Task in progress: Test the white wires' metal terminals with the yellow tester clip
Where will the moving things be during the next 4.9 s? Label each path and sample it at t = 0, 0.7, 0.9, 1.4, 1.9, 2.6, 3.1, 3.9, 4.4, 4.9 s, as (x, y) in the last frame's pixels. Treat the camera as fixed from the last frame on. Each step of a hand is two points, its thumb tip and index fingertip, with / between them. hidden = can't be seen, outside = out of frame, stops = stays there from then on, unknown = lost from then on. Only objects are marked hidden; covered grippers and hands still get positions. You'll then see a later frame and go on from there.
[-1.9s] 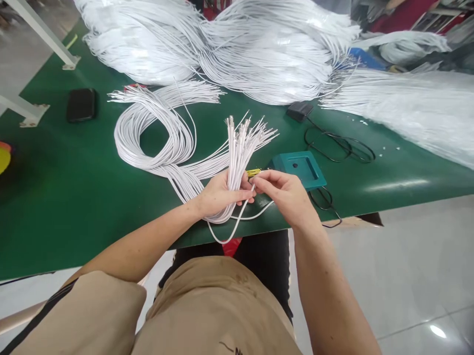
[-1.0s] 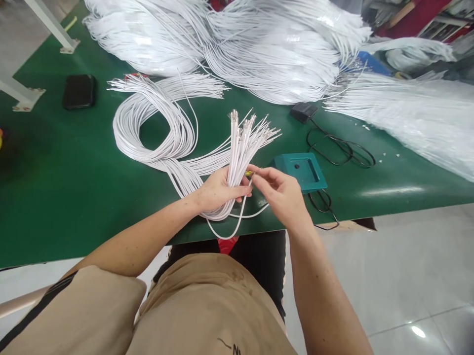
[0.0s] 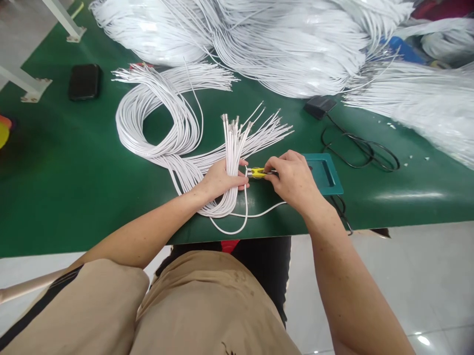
left hand: (248, 181)/(247, 164) (248, 183)/(245, 168) (246, 186)/(244, 169) (250, 185)/(248, 177) (251, 181)/(247, 181) (249, 186)/(239, 181) (248, 186)/(240, 180) (251, 186)/(240, 180) (252, 185)/(240, 180) (250, 184)/(252, 166)
right hand: (269, 173)/(265, 172) (282, 161)/(282, 153) (290, 160)/(292, 148) (238, 226)/(236, 234) (247, 178)/(249, 186) (246, 172)/(246, 175) (250, 171)/(257, 180) (255, 175)/(252, 172) (257, 172)/(253, 171) (254, 174)/(248, 180)

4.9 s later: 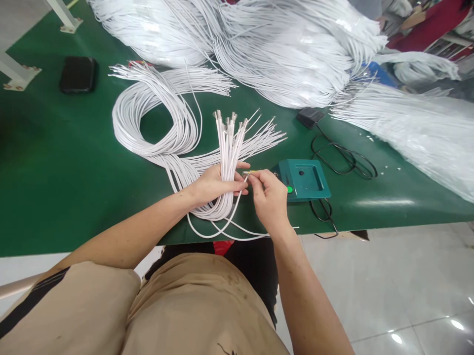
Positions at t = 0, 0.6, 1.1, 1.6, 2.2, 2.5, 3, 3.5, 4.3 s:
left hand: (248, 184)/(249, 168) (244, 183)/(243, 167) (245, 183)/(242, 170) (243, 183)/(242, 170) (248, 185)/(248, 174) (244, 178)/(243, 168) (253, 188)/(235, 180) (253, 188)/(236, 182) (253, 188)/(242, 183)
right hand: (251, 175)/(245, 181) (264, 176)/(259, 177) (271, 169)/(269, 163) (256, 183)/(252, 179) (251, 178)/(250, 188) (255, 159)/(259, 168) (247, 170)/(248, 175) (258, 166)/(250, 168) (259, 171)/(252, 176)

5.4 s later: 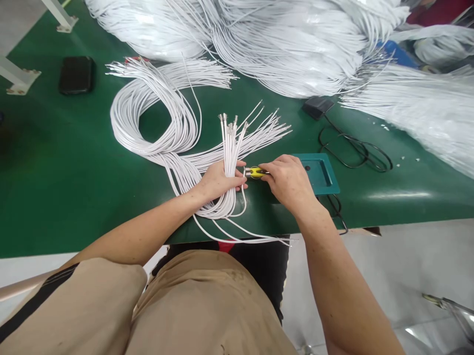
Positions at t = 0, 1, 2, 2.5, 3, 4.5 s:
left hand: (246, 180)/(247, 166) (242, 183)/(243, 176) (246, 173)/(244, 162) (250, 183)/(236, 177) (250, 184)/(233, 177) (248, 188)/(255, 169)
right hand: (264, 174)/(260, 170) (281, 164)/(283, 152) (237, 195)/(238, 205) (258, 154)/(251, 164) (249, 167)/(249, 173) (249, 173)/(247, 179)

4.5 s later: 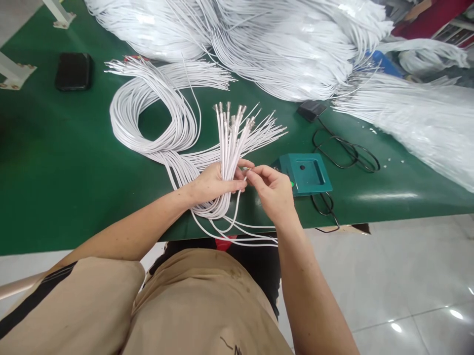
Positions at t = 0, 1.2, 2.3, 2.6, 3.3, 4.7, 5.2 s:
bundle of white wires: (229, 160) (227, 157) (226, 157) (227, 157) (226, 158) (221, 153) (226, 156)
left hand: (248, 184)/(254, 167) (249, 177)/(247, 162) (245, 177)/(244, 163) (245, 178)/(244, 164) (244, 180)/(242, 166) (244, 166)/(244, 161) (253, 179)/(240, 169)
right hand: (249, 170)/(246, 176) (251, 172)/(245, 173) (259, 169)/(255, 171) (269, 171)/(261, 174) (281, 161)/(287, 147) (238, 180)/(237, 193) (248, 163)/(245, 170)

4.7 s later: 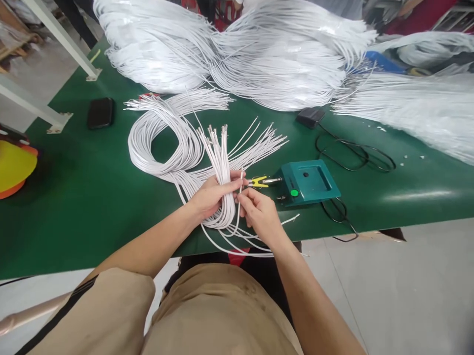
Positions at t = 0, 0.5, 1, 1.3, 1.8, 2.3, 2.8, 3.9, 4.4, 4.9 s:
bundle of white wires: (222, 170) (227, 172) (231, 174) (231, 174) (230, 173) (230, 172) (229, 172) (230, 172) (232, 172) (228, 173)
left hand: (244, 180)/(245, 175) (254, 192)/(242, 182) (253, 193)/(240, 188) (252, 195)/(237, 190) (252, 194)/(240, 189) (251, 196)/(238, 188) (250, 195)/(242, 186) (248, 188)/(245, 178) stops
right hand: (241, 193)/(242, 206) (248, 176)/(246, 183) (254, 169)/(247, 178) (254, 173)/(251, 186) (253, 180)/(250, 181) (257, 181)/(256, 187) (255, 180)/(250, 183) (267, 183)/(265, 183) (269, 180)/(265, 183) (282, 172)/(285, 158)

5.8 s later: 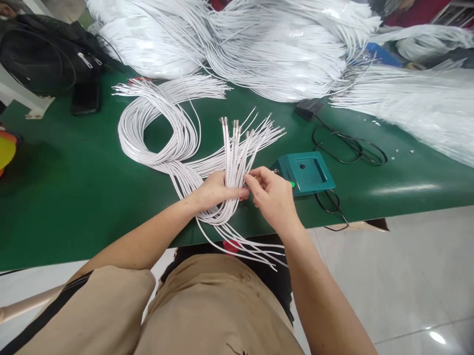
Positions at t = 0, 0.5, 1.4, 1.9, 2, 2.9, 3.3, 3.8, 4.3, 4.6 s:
bundle of white wires: (234, 168) (224, 161) (228, 164) (229, 165) (230, 166) (231, 166) (230, 166) (228, 162) (231, 162) (232, 163)
left hand: (250, 191)/(249, 184) (246, 178)/(237, 175) (249, 188)/(237, 180) (250, 187)/(237, 184) (250, 188)/(238, 184) (250, 190)/(257, 177) (247, 188)/(251, 174) (248, 181)/(245, 169) stops
right hand: (250, 174)/(249, 181) (242, 192)/(244, 203) (254, 167)/(251, 176) (250, 175)/(247, 168) (249, 176)/(245, 170) (251, 178)/(247, 194) (253, 179)/(248, 186) (266, 174)/(263, 175) (269, 170)/(265, 175) (267, 170)/(265, 167)

